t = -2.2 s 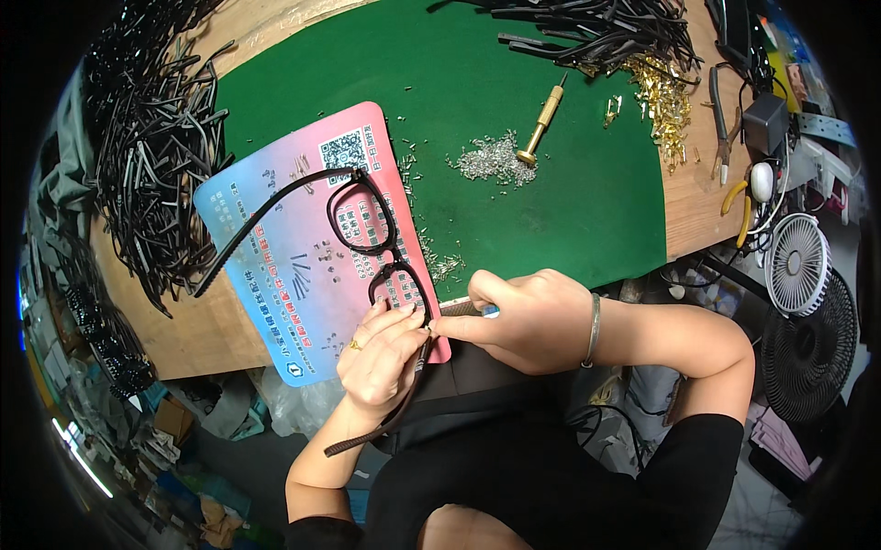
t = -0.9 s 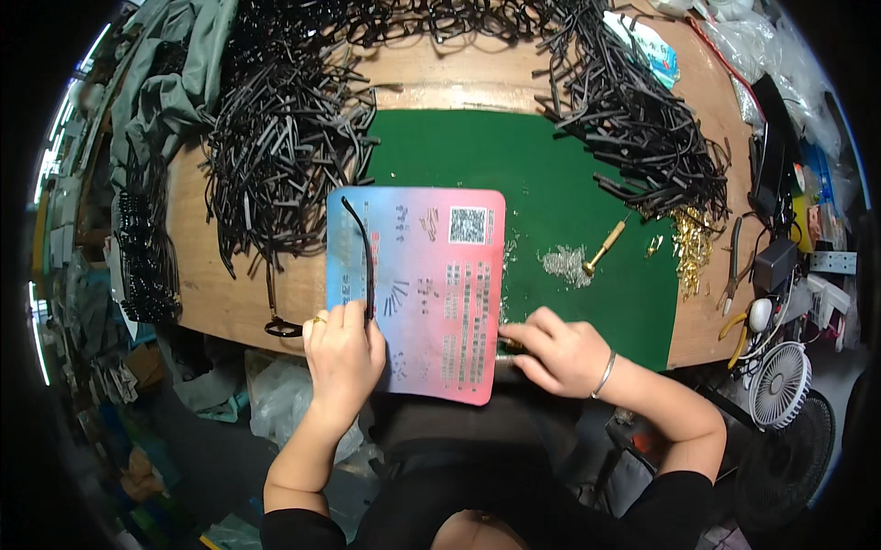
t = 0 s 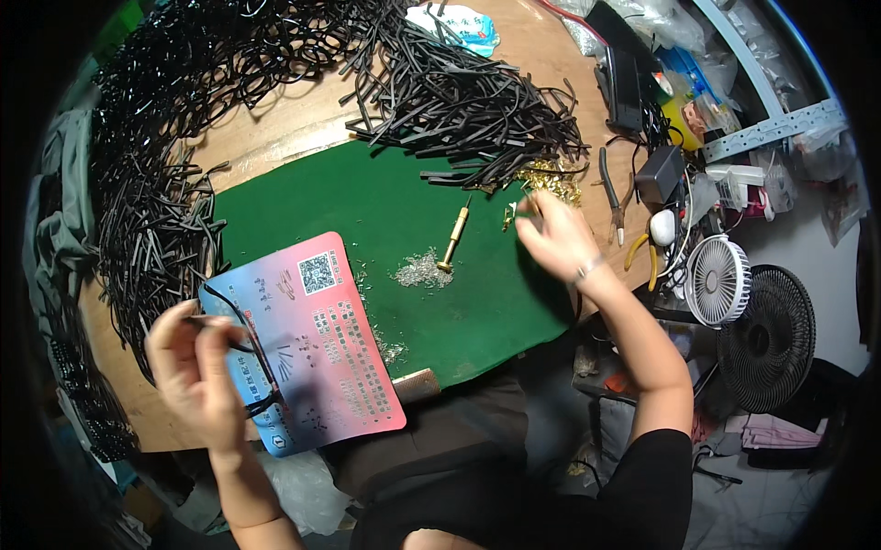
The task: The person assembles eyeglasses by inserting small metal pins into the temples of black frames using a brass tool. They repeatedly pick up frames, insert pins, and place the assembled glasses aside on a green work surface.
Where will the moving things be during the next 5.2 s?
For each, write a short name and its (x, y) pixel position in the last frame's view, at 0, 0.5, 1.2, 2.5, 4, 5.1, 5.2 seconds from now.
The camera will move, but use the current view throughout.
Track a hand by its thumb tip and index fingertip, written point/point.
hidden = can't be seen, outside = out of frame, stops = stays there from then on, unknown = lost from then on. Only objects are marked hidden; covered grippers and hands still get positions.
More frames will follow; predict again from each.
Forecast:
corded electric screwdriver with brass tip: (542, 224) (524, 207) (451, 352) (478, 317) (417, 368) stops
black temple arm: (204, 323) (332, 373) (405, 418) (389, 396) hidden hidden hidden
left hand: (203, 327)/(188, 297) (344, 371)/(344, 352) (411, 406)/(423, 380) (378, 372)/(380, 348) (377, 366)/(371, 341) stops
right hand: (516, 226)/(520, 217) (518, 209)/(525, 198) (426, 381)/(426, 367) (460, 339)/(457, 295) (414, 380)/(389, 362) stops

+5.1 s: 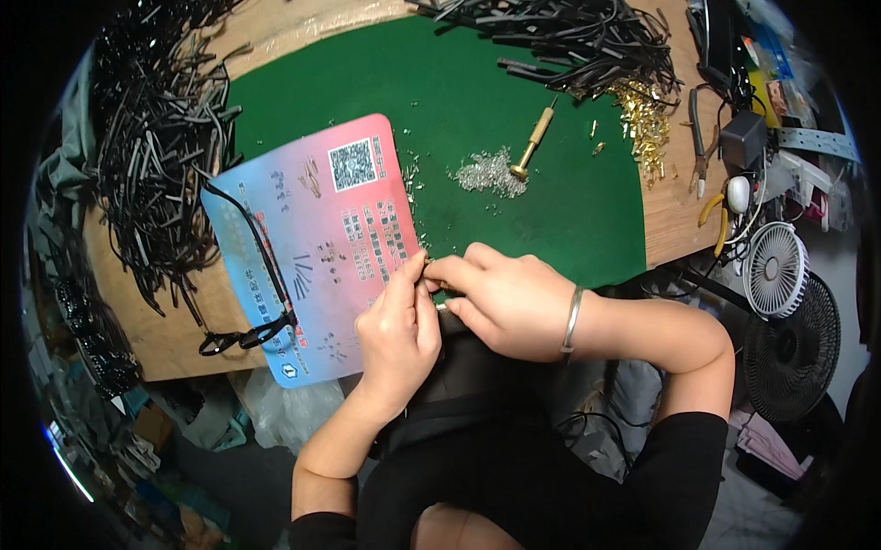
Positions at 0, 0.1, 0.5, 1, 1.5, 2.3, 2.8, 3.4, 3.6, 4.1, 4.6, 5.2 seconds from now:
corded electric screwdriver with brass tip: (464, 291) (470, 290) (513, 265) (537, 254) (610, 124) (506, 278) (496, 270) (546, 237) (543, 234) (547, 233) (467, 295) (463, 285)
black temple arm: hidden hidden hidden (443, 93) (365, 349) (431, 366) (429, 359) (406, 320) (400, 319) (391, 331) (406, 310) (408, 296)
black temple arm: hidden hidden hidden (524, 73) (397, 282) (451, 332) (451, 338) (421, 320) (421, 320) (412, 328) hidden hidden
left hand: (417, 283)/(419, 249) (419, 285)/(421, 250) (495, 173)/(506, 142) (452, 95)/(461, 78) (388, 311)/(383, 283) (453, 313)/(467, 291) (458, 318)/(471, 293) (416, 287)/(421, 257) (411, 288)/(415, 259) (406, 276)/(415, 247) (414, 287)/(413, 253) (409, 285)/(411, 244)
right hand: (456, 304)/(438, 277) (462, 310)/(441, 278) (495, 282)/(483, 242) (528, 262)/(516, 238) (582, 125)/(590, 121) (455, 286)/(468, 269) (457, 296)/(460, 289) (525, 252)/(511, 213) (524, 248)/(509, 212) (525, 252)/(502, 218) (461, 308)/(431, 277) (438, 287)/(428, 275)

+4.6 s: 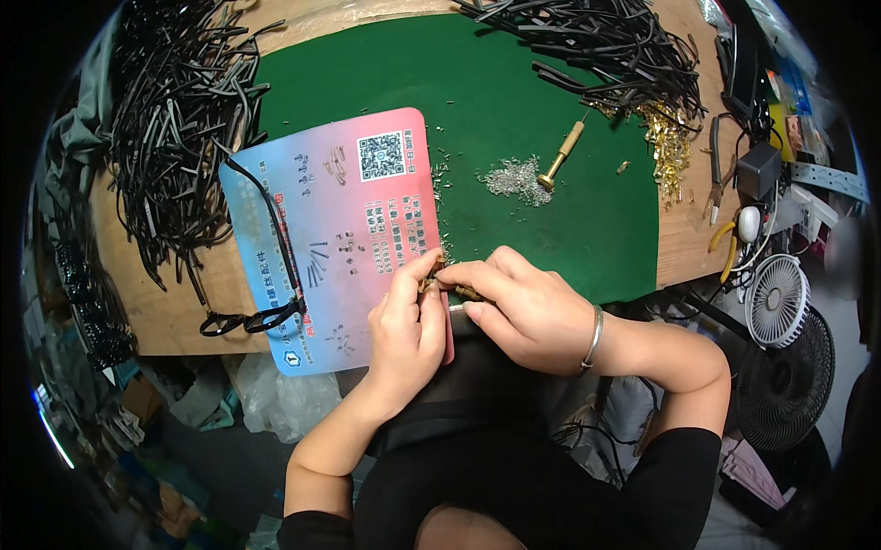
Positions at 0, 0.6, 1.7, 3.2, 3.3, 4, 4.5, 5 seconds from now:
corded electric screwdriver with brass tip: (483, 298) (480, 288) hidden (506, 323) (495, 324) (505, 273) (536, 249) (506, 254)
black temple arm: (420, 308) (424, 294) (364, 379) (392, 341) (399, 337) (435, 329) (450, 331) (447, 327)
black temple arm: hidden hidden (423, 327) (287, 281) (293, 279) (356, 322) stops
rounded black eyeglass frame front: hidden hidden hidden (451, 327) (447, 325) (426, 339) stops
left hand: (430, 285)/(433, 251) (425, 283)/(432, 242) (361, 341)/(382, 255) (374, 262)/(373, 254) (377, 260)/(376, 253) (377, 277)/(389, 260) (390, 283)/(403, 260) (397, 283)/(404, 259)
right hand: (476, 311)/(449, 277) (456, 288)/(445, 275) outside (468, 345)/(481, 332) (463, 345)/(476, 330) (475, 289)/(472, 242) (513, 274)/(510, 226) (493, 277)/(466, 235)

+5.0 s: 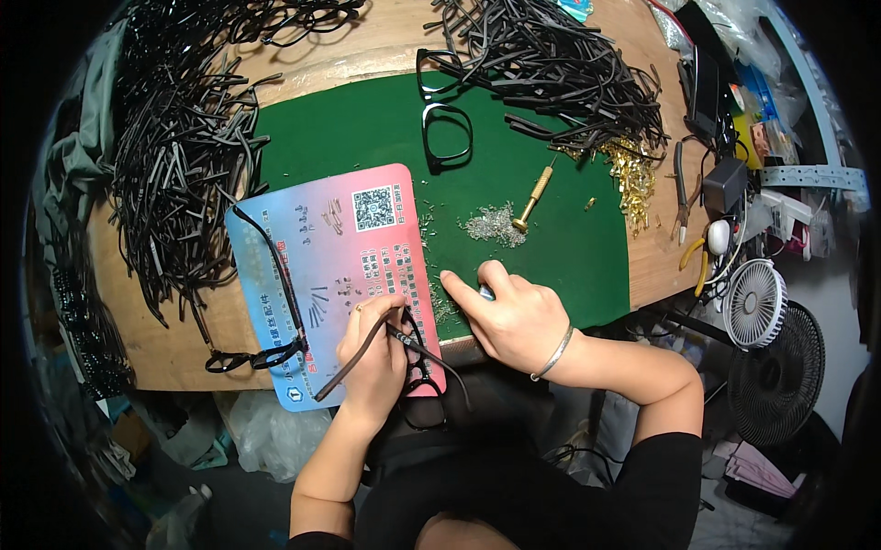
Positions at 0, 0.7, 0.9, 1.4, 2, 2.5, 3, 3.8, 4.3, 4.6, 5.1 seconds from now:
corded electric screwdriver with brass tip: (489, 291) (468, 307) (467, 306) (463, 303) (468, 301) (518, 300) (503, 310) (489, 340) (473, 356) (466, 348) (495, 334)
black temple arm: (439, 360) (427, 372) (428, 368) (438, 367) (448, 363) (382, 343) (415, 459) (375, 422) (383, 441) (387, 438) (346, 371)
black temple arm: (355, 355) (337, 288) (336, 290) (350, 296) (351, 321) (331, 254) (331, 254) (295, 216) (307, 227) (312, 224) (273, 178)
rounded black eyeglass frame front: (420, 373) (412, 389) (413, 389) (421, 384) (428, 379) (410, 312) (405, 308) (399, 292) (402, 295) (404, 294) (371, 269)
left hand: (391, 322)/(397, 300) (401, 310)/(407, 301) (400, 311)/(406, 302) (391, 317)/(407, 298) (392, 306)/(403, 293) (367, 316)/(364, 268) (429, 391)/(431, 382) (422, 365)/(415, 361) (421, 368)/(417, 364) (423, 366)/(418, 364) (454, 389)/(445, 375)
right hand: (478, 312)/(452, 276) (460, 334)/(428, 312) (459, 336)/(425, 311) (462, 329)/(442, 302) (465, 324)/(446, 299) (502, 330)/(483, 294) (495, 328)/(470, 302) (481, 363)/(447, 343) (468, 374)/(441, 358) (467, 369)/(437, 346) (487, 351)/(469, 319)

